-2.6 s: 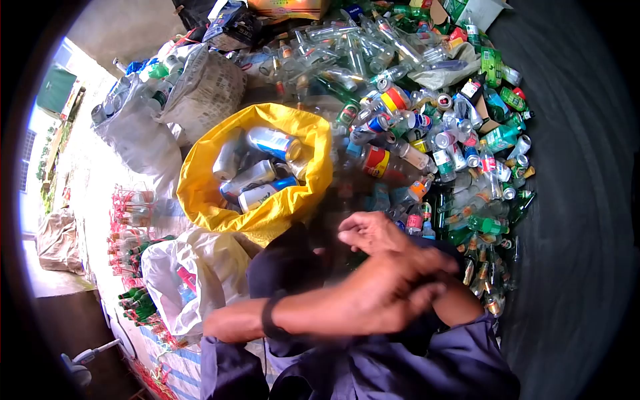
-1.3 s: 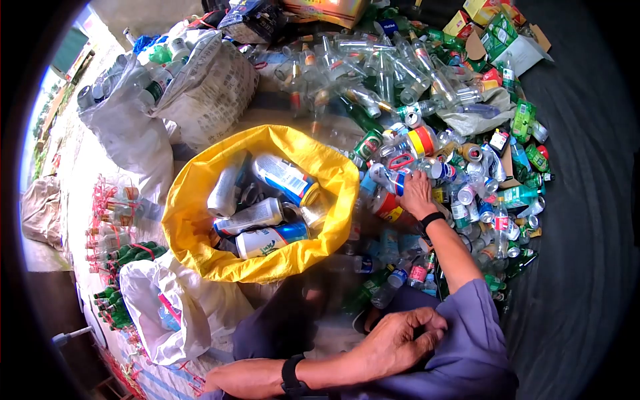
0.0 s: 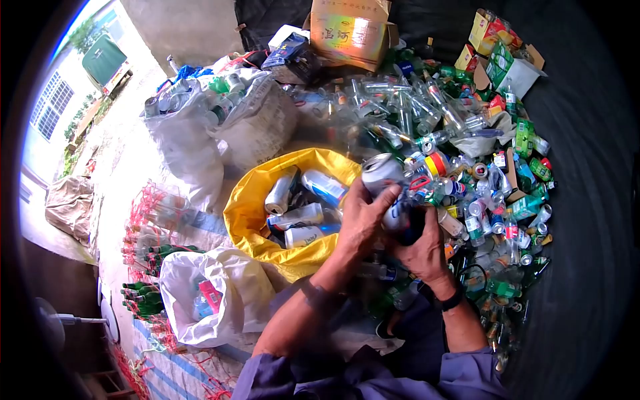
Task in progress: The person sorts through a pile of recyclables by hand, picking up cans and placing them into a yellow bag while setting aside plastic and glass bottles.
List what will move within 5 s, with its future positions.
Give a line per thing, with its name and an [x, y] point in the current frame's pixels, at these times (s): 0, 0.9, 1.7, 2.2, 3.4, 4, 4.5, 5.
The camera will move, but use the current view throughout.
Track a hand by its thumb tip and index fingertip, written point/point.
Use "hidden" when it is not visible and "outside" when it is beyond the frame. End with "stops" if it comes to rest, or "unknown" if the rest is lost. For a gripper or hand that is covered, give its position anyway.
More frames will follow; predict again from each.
dented silver can with blue lettering: [388, 192] [407, 217] [318, 190] [256, 217] [272, 221] stops
green beer can: hidden hidden hidden hidden hidden [437, 194] [431, 195] [428, 204]
left hand: [394, 182]/[384, 177] [403, 181]/[400, 181] [328, 173]/[309, 160] [254, 196]/[236, 186] [279, 193]/[271, 186] [415, 254]/[417, 236] [415, 273]/[423, 250] [416, 280]/[425, 258]
right hand: [389, 235]/[404, 208] [392, 248]/[383, 238] [391, 236]/[392, 223] [376, 257]/[377, 245] [379, 268]/[382, 257] [432, 204]/[440, 195] [426, 193]/[437, 199] [427, 205]/[434, 210]

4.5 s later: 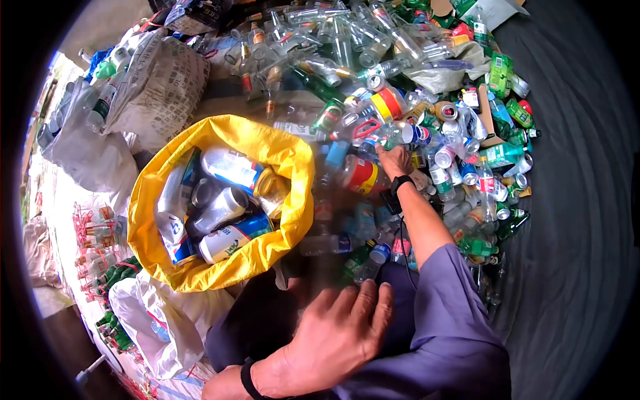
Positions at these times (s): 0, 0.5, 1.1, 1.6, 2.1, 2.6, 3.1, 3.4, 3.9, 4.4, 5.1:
yellow woven bag: [221, 203] [221, 203] [221, 203] [221, 203] [217, 198] [216, 192] [211, 194] [211, 193] [211, 192] [208, 193] [216, 196]
green beer can: [385, 146] [381, 158] [295, 189] [235, 236] [243, 237] stops
left hand: [371, 321]/[382, 284] [375, 326]/[386, 294] [392, 345]/[403, 312] [368, 335]/[380, 300] [279, 274]/[260, 263] [276, 269]/[268, 248] [267, 262]/[259, 262] [258, 255]/[255, 247] [275, 254]/[267, 251] [266, 252]/[259, 248] [269, 249]/[269, 217]
right hand: [377, 144]/[393, 149] [380, 160]/[390, 164] [316, 201]/[314, 176] [270, 231]/[248, 207] [301, 230]/[304, 213] [285, 232]/[284, 226] [286, 245]/[289, 248] [284, 264]/[282, 261] [283, 264]/[277, 258] [298, 235]/[296, 240] [320, 210]/[313, 215]

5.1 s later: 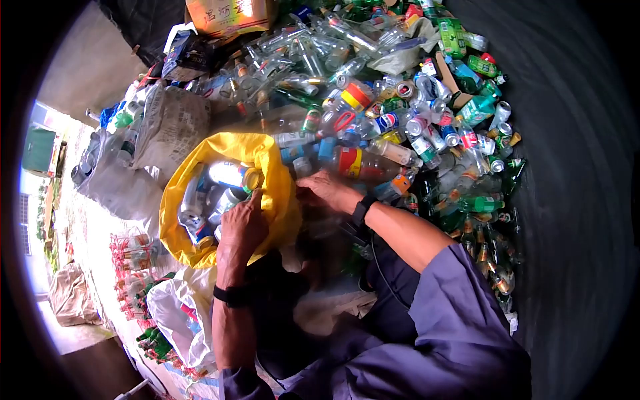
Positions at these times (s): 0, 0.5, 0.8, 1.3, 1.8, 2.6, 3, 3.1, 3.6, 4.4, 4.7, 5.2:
crushed blue and silver can: [424, 92] [424, 92] [424, 92] [424, 89] [425, 128] [374, 217] [366, 219] [363, 222] [233, 176] [212, 199] stops
left hand: [259, 211]/[258, 190] [297, 211]/[293, 184] [326, 232]/[325, 203] [327, 237]/[328, 203] [329, 234]/[329, 204] [342, 239]/[345, 185] [350, 254]/[343, 191] [350, 256]/[342, 193] [249, 211]/[206, 177] [256, 244]/[249, 215] [359, 269]/[366, 244] [360, 274]/[364, 244]
right hand: [298, 181]/[294, 188] [330, 176]/[333, 179] [399, 113]/[410, 105] [426, 110]/[436, 98] [427, 154]/[435, 142] [403, 191]/[385, 199] [387, 194]/[375, 184] [374, 214]/[367, 187] [353, 231]/[356, 202] [447, 193]/[451, 183] [436, 225]/[441, 227] [413, 196]/[414, 199]

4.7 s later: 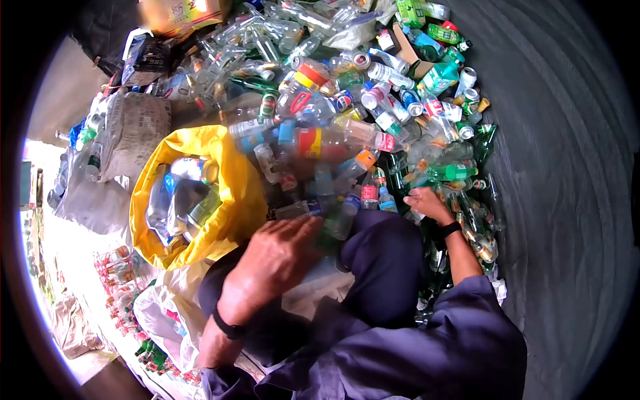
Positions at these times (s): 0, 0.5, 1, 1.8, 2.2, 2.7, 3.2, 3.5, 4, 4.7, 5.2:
tall gold beer can: [360, 62] [360, 62] [360, 62] [357, 64] [372, 96] [360, 133] [291, 201] [191, 195] [159, 217] [165, 213] [170, 222]
left hand: [315, 251]/[318, 224] [320, 256]/[320, 224] [302, 248]/[308, 217] [285, 244]/[288, 213] [294, 255]/[292, 220] [293, 239]/[289, 211] [272, 234]/[257, 214] [191, 235]/[166, 212] [167, 237]/[151, 227] [176, 239]/[159, 230] [198, 253]/[193, 234]
right hand: [405, 197]/[410, 199] [377, 170]/[380, 172] [366, 83]/[370, 63] [360, 73]/[363, 57] [375, 106]/[386, 87] [383, 130]/[388, 116] [300, 184]/[299, 169] [243, 197]/[244, 185] [256, 220]/[261, 206] [273, 179]/[274, 169] [381, 168]/[382, 168]

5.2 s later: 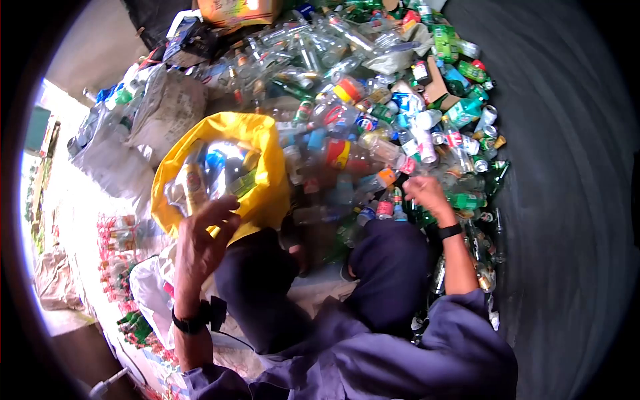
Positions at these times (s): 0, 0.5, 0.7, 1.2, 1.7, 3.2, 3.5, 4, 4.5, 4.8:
dented green can: [383, 114] [383, 114] [383, 114] [383, 115] [384, 118] [220, 149] [220, 149] [228, 156] [242, 149] [238, 152]
left hand: [236, 218]/[234, 201] [346, 240]/[351, 221] [348, 238]/[351, 213] [332, 234]/[337, 203] [319, 220]/[323, 194] [298, 231]/[294, 210] [280, 219]/[273, 201] [239, 179]/[226, 158] [254, 171]/[243, 152] [249, 171]/[242, 153]
right hand: [404, 182]/[404, 184] [391, 184]/[392, 182] [387, 162]/[389, 157] [387, 118]/[393, 108] [386, 115]/[392, 111] [234, 123]/[242, 109] [246, 124]/[253, 117] [261, 122]/[266, 119] [249, 135]/[254, 131] [257, 130]/[260, 129]

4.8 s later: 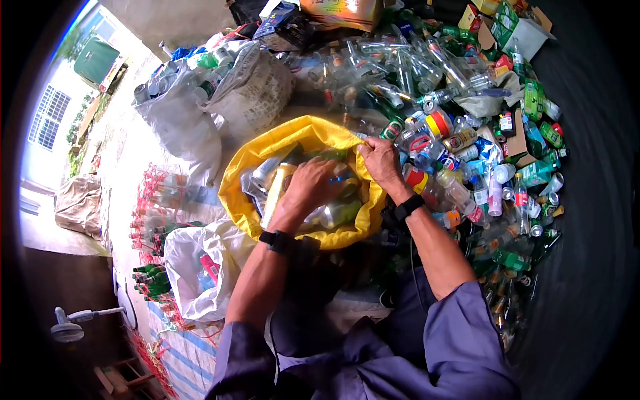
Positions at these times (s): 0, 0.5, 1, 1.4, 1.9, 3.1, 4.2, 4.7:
white and blue can: hidden hidden hidden hidden hidden [505, 201] [467, 226] [492, 217]
left hand: [341, 182]/[337, 161] [308, 177]/[300, 169] [379, 216]/[380, 195] [431, 252]/[435, 237] [455, 239]/[460, 227] [428, 248]/[437, 223] [425, 256]/[432, 235] [432, 256]/[440, 240]
right hand: [358, 143]/[359, 142] [362, 156]/[373, 145] [377, 162]/[391, 158] [390, 155]/[399, 161] [410, 161]/[416, 163] [509, 184]/[506, 191] [468, 245]/[478, 241] [499, 236]/[498, 236]

